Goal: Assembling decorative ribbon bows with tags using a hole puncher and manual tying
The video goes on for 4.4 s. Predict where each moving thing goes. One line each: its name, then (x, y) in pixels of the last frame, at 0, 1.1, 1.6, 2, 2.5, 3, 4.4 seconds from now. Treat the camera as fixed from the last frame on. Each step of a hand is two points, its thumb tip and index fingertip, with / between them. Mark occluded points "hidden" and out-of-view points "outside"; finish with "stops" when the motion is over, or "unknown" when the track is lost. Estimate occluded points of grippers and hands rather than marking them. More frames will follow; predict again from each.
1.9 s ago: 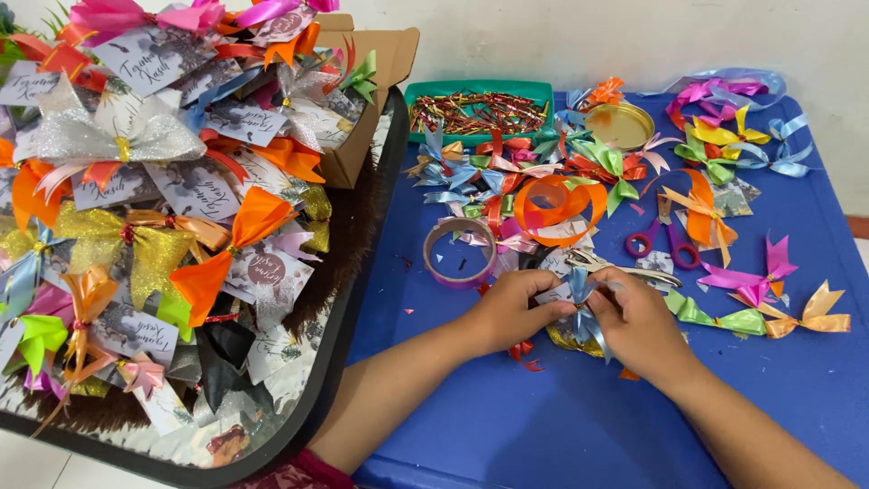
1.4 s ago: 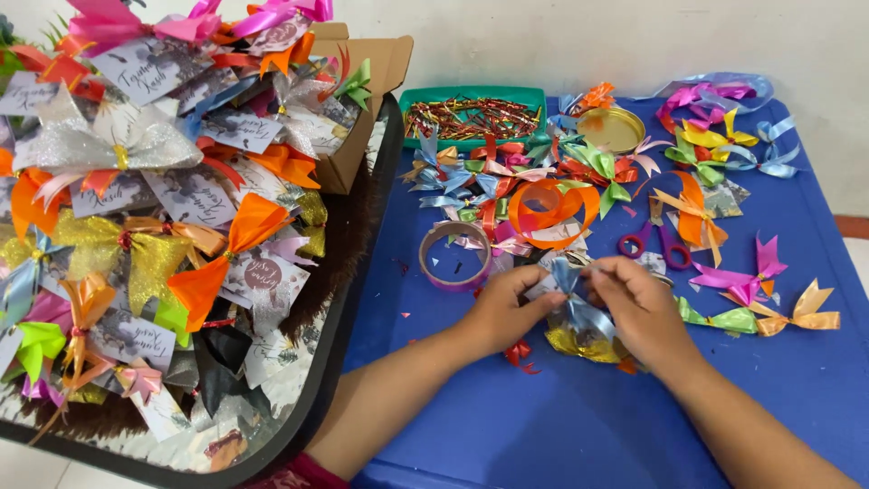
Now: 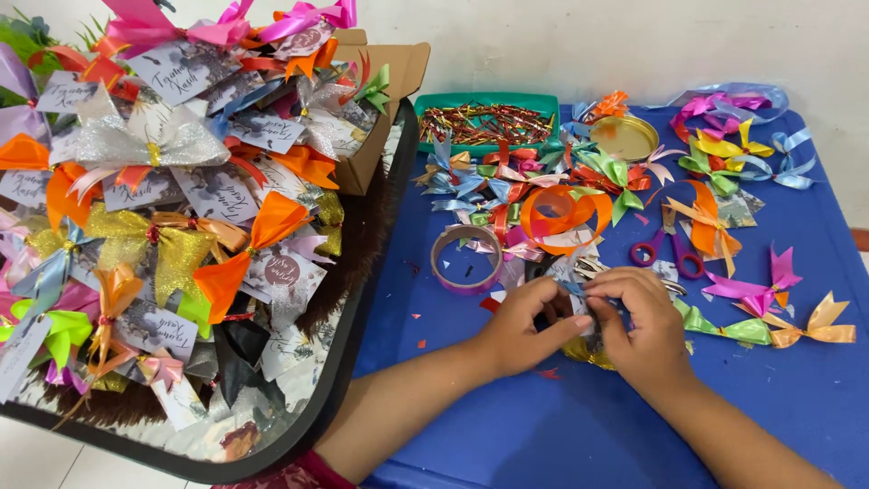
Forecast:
light blue bow with tag: (574, 296) (638, 289) (448, 82) outside (68, 34) stops
gold glitter bow with tag: (587, 352) (587, 352) (587, 352) (587, 352) (587, 352) (587, 352) (581, 269)
left hand: (585, 321)/(569, 317) (551, 311)/(560, 290) (556, 307)/(572, 301) (551, 306)/(566, 300) (539, 310)/(553, 302) (544, 317)/(550, 305) (552, 286)/(564, 274)
right hand: (591, 291)/(590, 296) (632, 289)/(644, 279) (454, 116)/(458, 78) outside outside (621, 346)/(614, 303) (610, 300)/(621, 259)

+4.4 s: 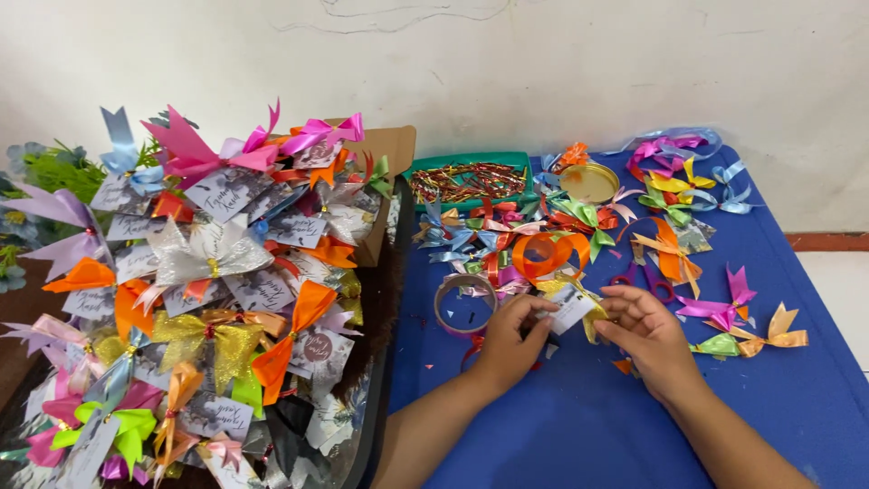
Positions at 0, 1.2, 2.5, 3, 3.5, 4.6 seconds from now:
gold glitter bow with tag: (572, 304) (564, 308) (603, 272) stops
metal hole puncher: hidden hidden (613, 317) (608, 316) (731, 269) (724, 264)
black ribbon bow: hidden hidden (539, 327) (539, 327) (539, 327) (580, 348)
red ribbon bow: (474, 349) (474, 349) (474, 349) (474, 349) (474, 349) (562, 363)
left hand: (549, 323)/(558, 311) (553, 324)/(558, 317) (596, 409)/(609, 388) (595, 409)/(607, 393) (598, 405)/(609, 391) (582, 364)/(571, 320)
right hand: (601, 328)/(603, 291) (597, 332)/(593, 309) (618, 342)/(620, 305) (614, 341)/(618, 320) (737, 259)/(727, 252) (679, 278)/(681, 274)

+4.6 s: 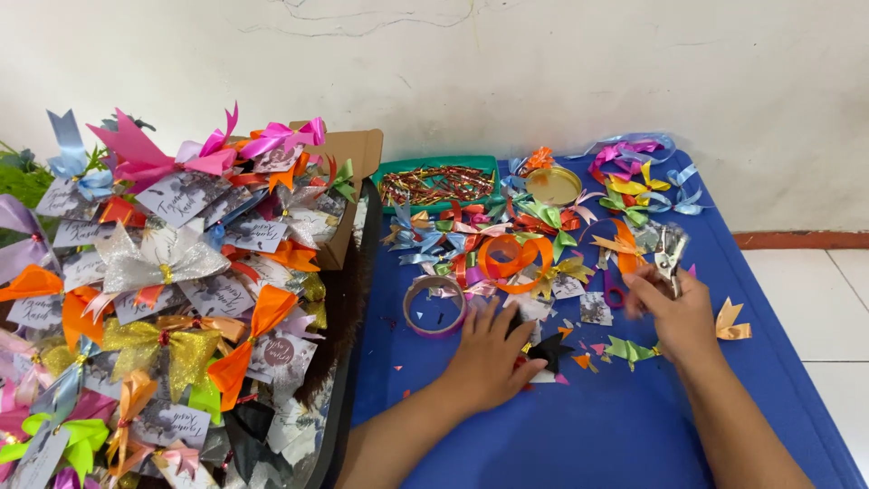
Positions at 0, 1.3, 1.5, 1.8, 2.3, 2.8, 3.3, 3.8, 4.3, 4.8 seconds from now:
metal hole puncher: (667, 265) (600, 287) (603, 286) (603, 289) (577, 295) stops
black ribbon bow: (540, 348) (553, 385) (564, 394) (564, 398) (551, 386) (555, 363) (564, 323) (525, 322) stops
red ribbon bow: (523, 363) (523, 409) (536, 417) (538, 415) (535, 403) (549, 367) (579, 308) (545, 287) stops
orange ribbon strip: (626, 247) (626, 247) (626, 247) (626, 247) (626, 247) (626, 247) (626, 247) (626, 247) (606, 259) (583, 263)
peach satin bow: (622, 247) (622, 247) (622, 247) (622, 247) (622, 247) (622, 247) (622, 247) (622, 247) (593, 264) (599, 267)
left hand: (542, 363)/(532, 322) (545, 370)/(533, 316) (557, 389)/(554, 331) (555, 387)/(558, 338) (515, 334)/(508, 303) (491, 327)/(473, 280) (504, 325)/(490, 283) (485, 331)/(494, 291) (509, 342)/(504, 321) (509, 325)/(509, 280)
right hand: (631, 279)/(633, 275) (607, 309)/(615, 285) (611, 307)/(619, 283) (608, 308)/(618, 283) (565, 338)/(564, 307) (554, 374)/(518, 341) (599, 298)/(607, 265) (631, 292)/(645, 267) (623, 286)/(627, 266) (603, 290)/(607, 273)

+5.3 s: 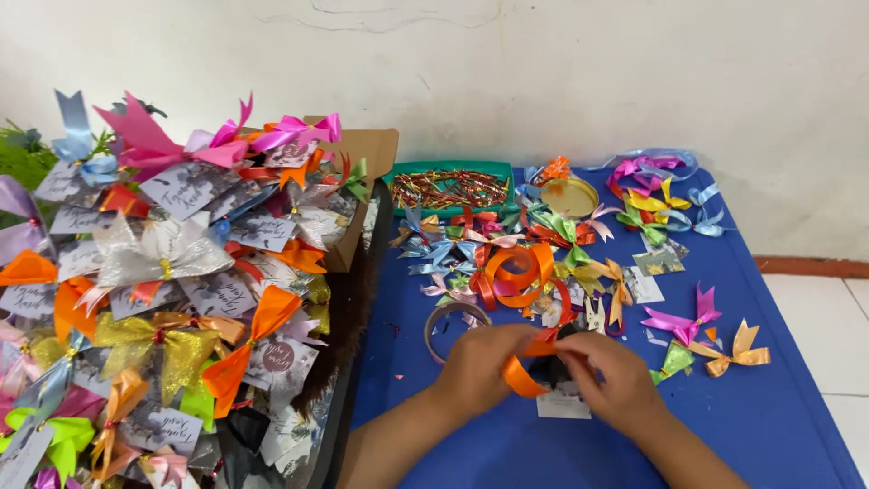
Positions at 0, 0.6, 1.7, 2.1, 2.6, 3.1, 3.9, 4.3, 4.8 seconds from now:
orange ribbon strip: (524, 367) (543, 325) (583, 395) (588, 392) (595, 417) (596, 420) (596, 409) (607, 411) (605, 419)
magenta satin bow: (690, 321) (690, 315) (557, 341) (555, 331) (544, 340) (549, 346) (571, 364) (569, 362) (567, 335)
left hand: (528, 372)/(536, 333) (507, 343)/(521, 333) (542, 353)/(540, 321) (541, 349)/(546, 330) (546, 355)/(547, 336) (548, 359)/(549, 340) (540, 365)/(559, 354) (553, 371)/(558, 355) (550, 358)/(551, 359)
right hand: (566, 363)/(562, 346) (679, 320)/(701, 299) (581, 352)/(569, 326) (576, 350)/(571, 321) (558, 363)/(557, 349) (559, 368)/(554, 362) (573, 361)/(563, 363) (571, 361)/(564, 360) (580, 353)/(581, 340)

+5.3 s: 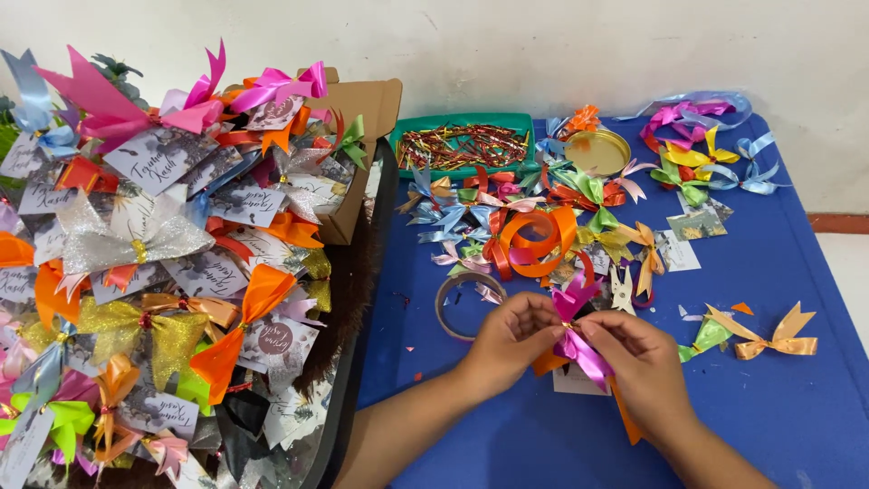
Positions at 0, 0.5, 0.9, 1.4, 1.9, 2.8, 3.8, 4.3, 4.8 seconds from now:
orange ribbon strip: (621, 405) (631, 410) (604, 394) (613, 386) stops
magenta satin bow: (572, 327) (588, 375) (540, 424) (533, 422) (570, 341) (557, 336) (567, 352) (572, 358) (580, 424)
left hand: (558, 335)/(559, 314) (560, 368)/(589, 360) (561, 369)/(568, 364) (525, 302)/(531, 292) (558, 338)/(562, 327) (563, 338)/(560, 315) (572, 359)/(569, 346) (575, 366)/(574, 358) (591, 420)/(598, 402)
right hand: (590, 334)/(580, 324) (586, 338)/(579, 343) (598, 332)/(588, 329) (533, 448)/(534, 411) (579, 352)/(575, 340) (588, 337)/(583, 313) (583, 347)/(584, 344) (585, 344)/(585, 348) (636, 301)/(633, 303)

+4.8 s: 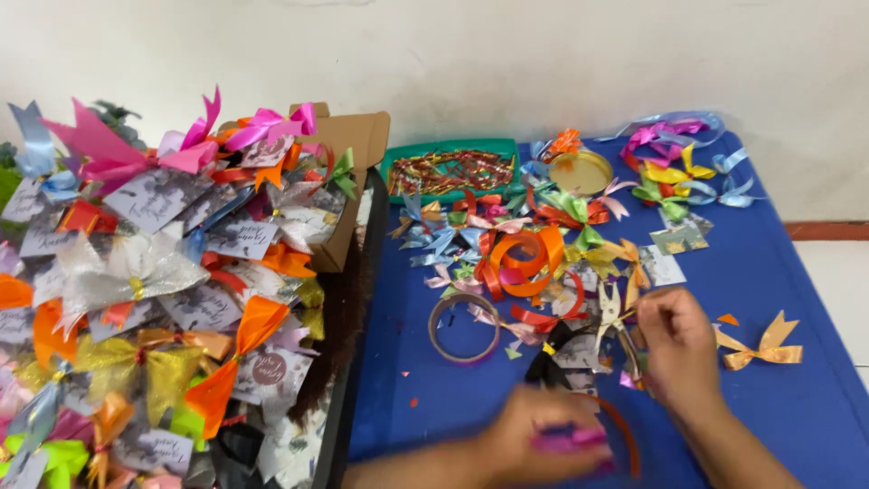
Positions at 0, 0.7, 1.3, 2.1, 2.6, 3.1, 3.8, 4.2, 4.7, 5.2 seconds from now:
magenta satin bow: (570, 440) (525, 333) (549, 358) (556, 365) (552, 368) (551, 360) (541, 353) stops
left hand: (583, 436)/(589, 418) (530, 334)/(531, 322) (553, 363)/(557, 352) (557, 374)/(555, 360) (551, 369)/(558, 358) (556, 369)/(554, 355) (546, 358)/(537, 350) (553, 360)/(555, 336) (552, 357)/(548, 342) (546, 357)/(541, 346)
right hand: (622, 315)/(619, 317) (620, 323)/(614, 314) (573, 366)/(576, 341) (578, 360)/(569, 341) (576, 358)/(570, 344) (576, 358)/(575, 343) (576, 355)/(576, 332) (580, 352)/(579, 340) (580, 347)/(575, 335) (571, 354)/(566, 344)

